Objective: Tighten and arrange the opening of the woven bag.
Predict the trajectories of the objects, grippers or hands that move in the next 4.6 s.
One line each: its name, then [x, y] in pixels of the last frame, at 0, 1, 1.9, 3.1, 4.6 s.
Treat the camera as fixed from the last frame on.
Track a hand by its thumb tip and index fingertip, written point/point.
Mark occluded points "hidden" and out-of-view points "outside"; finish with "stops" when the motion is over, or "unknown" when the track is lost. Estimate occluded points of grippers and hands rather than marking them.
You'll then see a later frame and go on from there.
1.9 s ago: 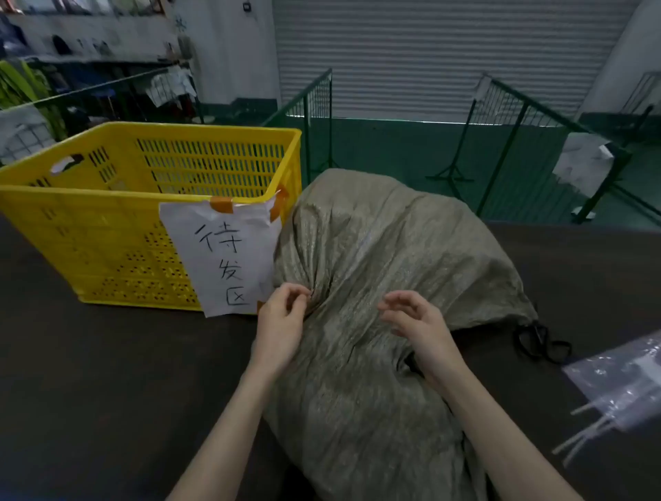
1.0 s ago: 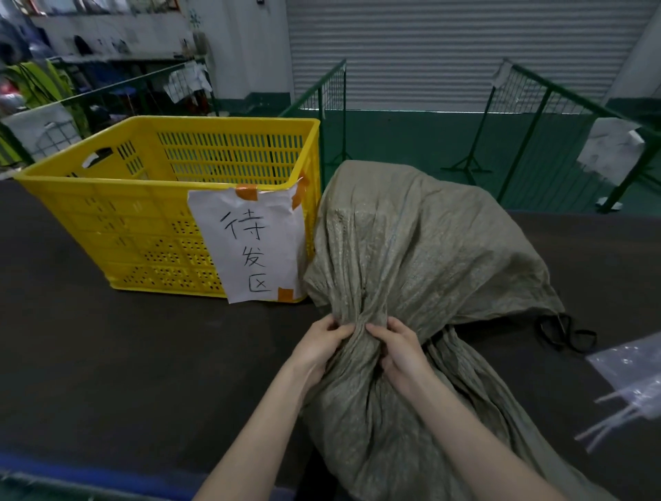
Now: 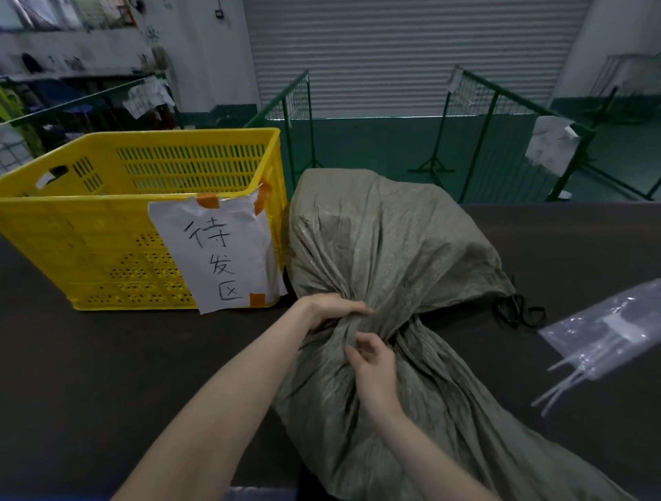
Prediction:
grey-green woven bag: [377, 305] [390, 297] [395, 309] [392, 310] [403, 259]
left hand: [373, 307]/[361, 310] [363, 316]/[343, 316] [387, 335]/[392, 337] [394, 341]/[402, 342] [406, 261]/[412, 265]
right hand: [343, 347]/[344, 340] [436, 276]/[440, 280] [426, 327]/[428, 345] [399, 353]/[408, 352] [451, 283]/[439, 292]

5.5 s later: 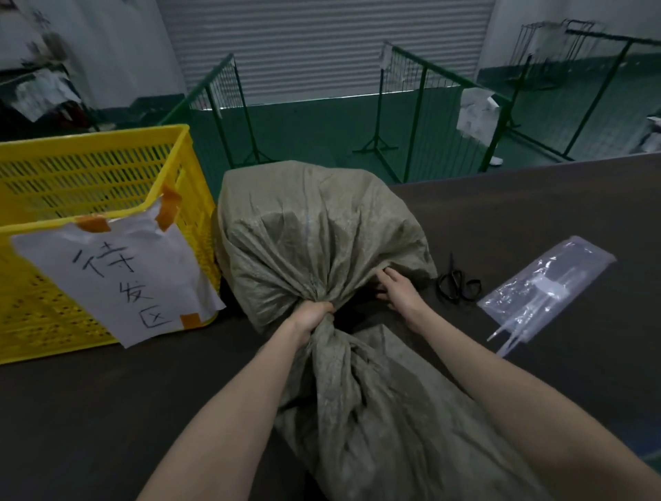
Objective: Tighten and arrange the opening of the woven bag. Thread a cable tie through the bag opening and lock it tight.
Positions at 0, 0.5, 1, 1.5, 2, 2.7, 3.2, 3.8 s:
white cable tie: hidden hidden hidden [453, 322] [400, 316] [374, 324] [438, 323] hidden
left hand: [335, 311]/[339, 311] [337, 317]/[334, 311] [336, 320]/[333, 316] [336, 323]/[333, 317] [339, 310]/[342, 314] [343, 330]/[341, 323] [341, 325]/[336, 322] [277, 337]/[293, 336]
right hand: [378, 268]/[379, 267] [494, 350]/[483, 340] [495, 354]/[483, 347] [443, 321]/[442, 316] [366, 315]/[359, 311] [382, 322]/[383, 327] [378, 320]/[374, 324] [354, 337]/[340, 346]

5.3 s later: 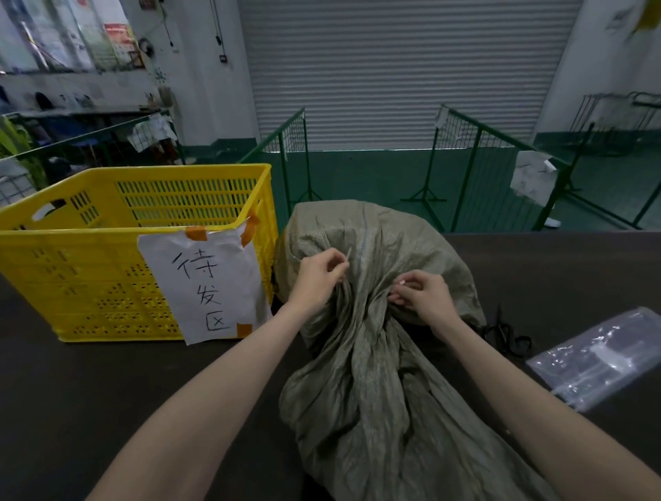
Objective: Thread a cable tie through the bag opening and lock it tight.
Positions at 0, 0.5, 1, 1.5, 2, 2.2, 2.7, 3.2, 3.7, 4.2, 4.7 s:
white cable tie: [347, 258] [376, 262] [379, 264] [380, 262] [381, 263] [380, 264] [376, 266] [381, 267] [378, 273] [376, 286] [371, 297]
left hand: [346, 263]/[347, 267] [368, 270]/[366, 270] [370, 270]/[370, 268] [371, 269]/[370, 268] [372, 270]/[372, 268] [373, 269]/[373, 268] [372, 270]/[371, 269] [378, 269]/[373, 268] [375, 277]/[372, 277] [368, 291]/[366, 291] [367, 299]/[364, 298]
right hand: [397, 287]/[394, 286] [396, 270]/[395, 263] [387, 263]/[388, 260] [389, 261]/[389, 261] [389, 261]/[389, 261] [389, 263]/[388, 262] [375, 273]/[380, 274] [387, 265]/[385, 268] [395, 266]/[391, 271] [398, 258]/[394, 280] [412, 261]/[405, 284]

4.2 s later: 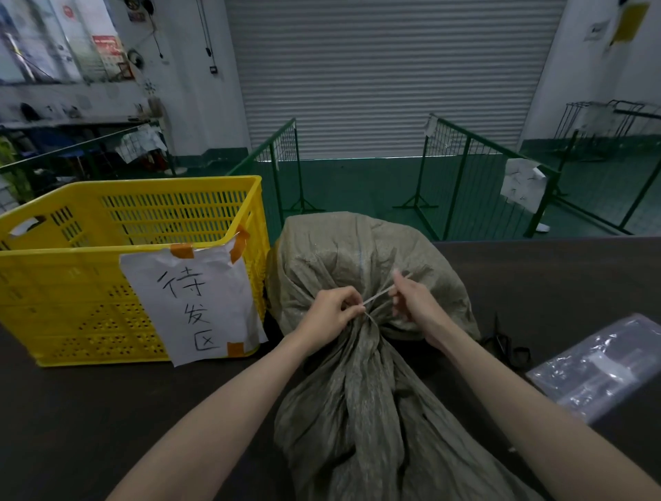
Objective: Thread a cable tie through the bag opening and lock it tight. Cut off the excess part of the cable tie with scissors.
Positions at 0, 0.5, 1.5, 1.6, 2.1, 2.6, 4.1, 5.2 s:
white cable tie: [372, 303] [367, 313] [363, 321] [363, 323] [358, 328] [356, 328] stops
black scissors: [503, 346] [503, 346] [503, 346] [503, 346] [503, 346] [501, 341] [415, 356] [394, 347]
left hand: [364, 308]/[361, 307] [362, 316]/[359, 315] [355, 319]/[352, 319] [355, 321]/[352, 320] [356, 316]/[353, 321] [355, 317]/[351, 320] [332, 282]/[332, 285] [340, 274]/[338, 282]
right hand: [394, 273]/[390, 296] [408, 275]/[401, 299] [425, 277]/[420, 303] [423, 276]/[420, 302] [458, 337]/[457, 335] [496, 360]/[503, 350] [408, 369]/[432, 358] [391, 358]/[410, 344]

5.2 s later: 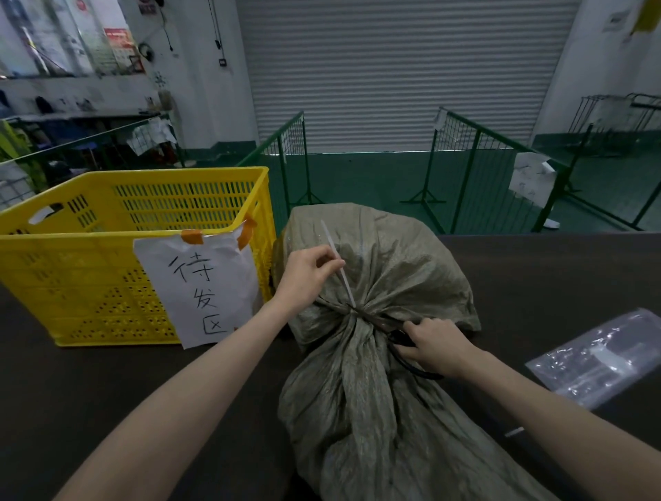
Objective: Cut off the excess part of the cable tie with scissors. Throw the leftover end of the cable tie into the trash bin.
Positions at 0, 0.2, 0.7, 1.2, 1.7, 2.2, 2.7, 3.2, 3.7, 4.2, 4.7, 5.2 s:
black scissors: [395, 333] [403, 341] [493, 337] [500, 352] [496, 354] [504, 362] stops
white cable tie tail piece: hidden hidden [350, 293] [365, 301] [368, 306] [377, 314] [267, 402] outside outside outside hidden hidden
left hand: [342, 261]/[341, 268] [329, 253]/[331, 261] [347, 285]/[351, 294] [362, 292]/[367, 300] [364, 297]/[369, 304] [376, 308]/[379, 320] [262, 397]/[269, 403] outside outside outside outside outside
right hand: [391, 342]/[410, 330] [401, 347]/[421, 338] [489, 335]/[505, 359] [502, 349]/[516, 357] [510, 359]/[514, 355] [414, 342]/[411, 349] [326, 441]/[325, 443] outside outside outside outside outside

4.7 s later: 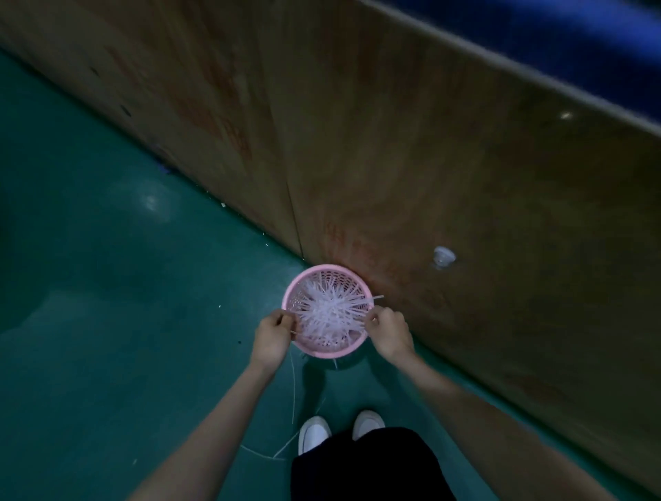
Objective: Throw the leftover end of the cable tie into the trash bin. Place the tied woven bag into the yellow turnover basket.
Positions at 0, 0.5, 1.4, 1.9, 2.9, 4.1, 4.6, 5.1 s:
left hand: [285, 320]/[299, 323] [373, 168]/[458, 186] unknown
right hand: [370, 322]/[365, 327] outside unknown

